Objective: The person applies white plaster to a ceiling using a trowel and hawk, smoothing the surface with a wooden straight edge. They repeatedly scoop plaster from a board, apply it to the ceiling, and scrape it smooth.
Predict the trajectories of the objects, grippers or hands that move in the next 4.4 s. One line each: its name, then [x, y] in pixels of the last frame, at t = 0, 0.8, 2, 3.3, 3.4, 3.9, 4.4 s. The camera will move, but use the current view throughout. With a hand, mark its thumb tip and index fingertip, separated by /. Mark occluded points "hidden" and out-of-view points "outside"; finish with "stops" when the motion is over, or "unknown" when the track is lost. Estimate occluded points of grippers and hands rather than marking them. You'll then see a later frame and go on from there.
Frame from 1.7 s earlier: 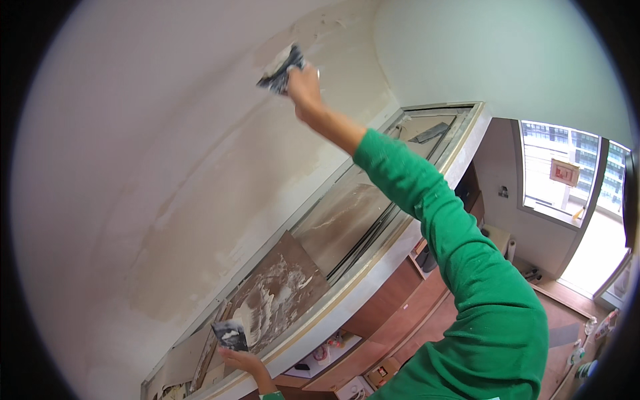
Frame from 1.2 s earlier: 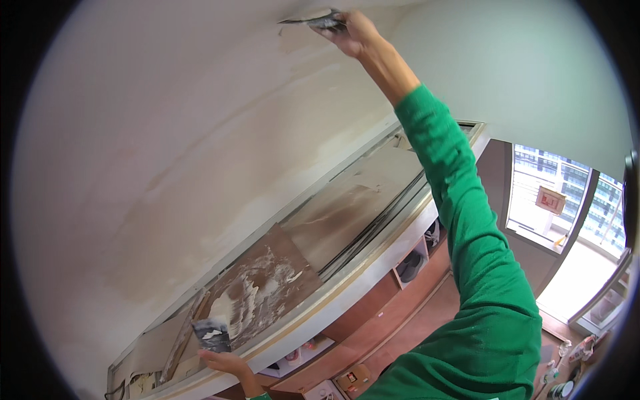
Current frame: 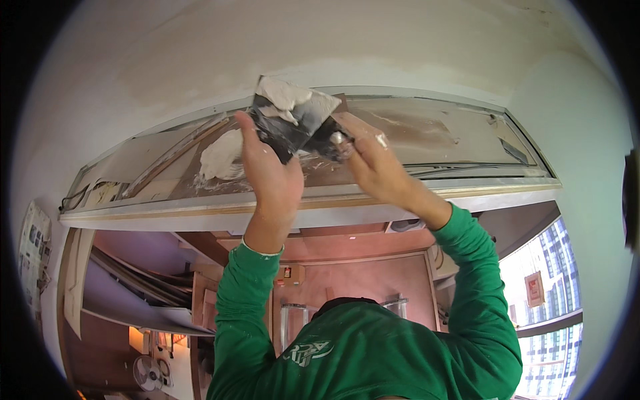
dark metal plaster scraper with grip: [325, 138] outside hidden [263, 99] [263, 108] [391, 125] [532, 55]
flat steel plaster scraper blade: [290, 115] [247, 133] [217, 153] [230, 160] [246, 143] [306, 119] hidden
left hand: [233, 125]/[255, 110] [240, 144]/[241, 129] [201, 154]/[203, 139] [198, 161]/[212, 151] [214, 143]/[231, 134] [300, 143]/[283, 118] [305, 175]/[299, 151]
right hand: [357, 132]/[347, 116] outside [332, 120]/[312, 100] [296, 115]/[271, 101] [305, 124]/[270, 104] [420, 126]/[403, 112] [540, 64]/[536, 56]

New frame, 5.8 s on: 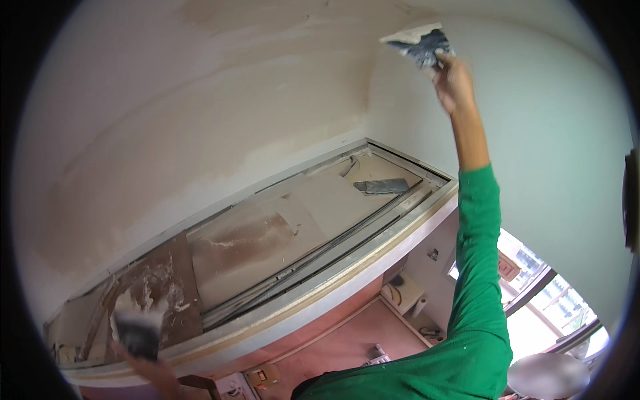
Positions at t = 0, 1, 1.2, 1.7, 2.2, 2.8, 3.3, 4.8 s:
dark metal plaster scraper with grip: [422, 46] [240, 260] [238, 145] [225, 40] [127, 306] [168, 300] [170, 305] [170, 305]
flat steel plaster scraper blade: [138, 328] [211, 253] [209, 275] [149, 331] [143, 333] [143, 346] [143, 346] hidden
long wooden straight edge: [98, 318] [98, 318] [98, 318] [98, 318] [98, 318] [98, 318] [103, 317] [514, 367]
left hand: [118, 341]/[118, 328] [217, 293]/[200, 253] [217, 302]/[205, 275] [141, 351]/[137, 330] [113, 328]/[128, 316] [108, 337]/[109, 324] [100, 345]/[88, 328] [328, 314]/[357, 275]
right hand: [436, 54]/[428, 49] [265, 226]/[251, 228] [269, 134]/[254, 135] [263, 33]/[253, 31] [173, 295]/[142, 294] [176, 276]/[177, 274] [165, 289]/[155, 274] outside/[528, 394]

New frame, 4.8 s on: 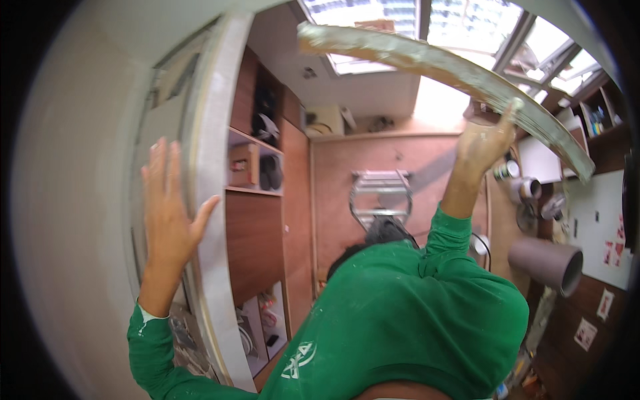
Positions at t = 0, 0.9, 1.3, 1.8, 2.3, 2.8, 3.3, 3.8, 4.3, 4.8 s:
long wooden straight edge: [460, 75] [483, 85] [445, 64] [424, 51] outside [184, 15] [103, 128] [32, 126] hidden hidden
left hand: [208, 196]/[173, 144] [205, 200]/[170, 168] [210, 207]/[180, 174] [219, 209]/[191, 176] [217, 196]/[194, 171] [226, 198]/[193, 167] unknown
right hand: [513, 105]/[511, 93] [466, 86]/[466, 88] [417, 76]/[421, 77] [390, 70]/[396, 66] [301, 20]/[303, 8] [244, 11]/outside [133, 79]/[83, 86] outside unknown

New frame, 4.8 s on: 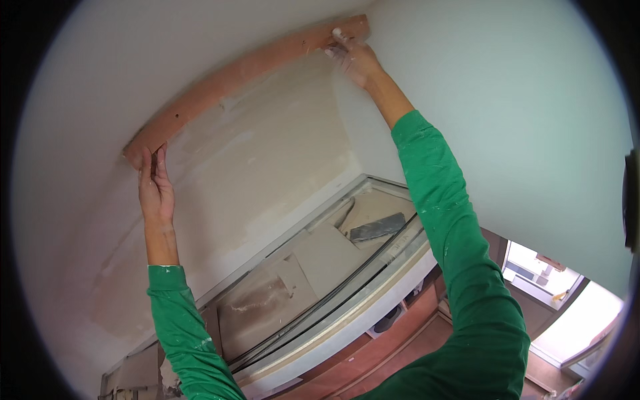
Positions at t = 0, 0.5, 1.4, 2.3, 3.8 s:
long wooden straight edge: [240, 72] [233, 72] [233, 77] [245, 100] [241, 74]
left hand: [144, 152]/[152, 144] [141, 152]/[146, 141] [152, 148]/[154, 139] [177, 159]/[181, 154] [142, 160]/[150, 150]
right hand: [339, 29]/[333, 33] [347, 25]/[338, 31] [333, 32]/[326, 38] [322, 60]/[318, 65] [339, 32]/[333, 35]

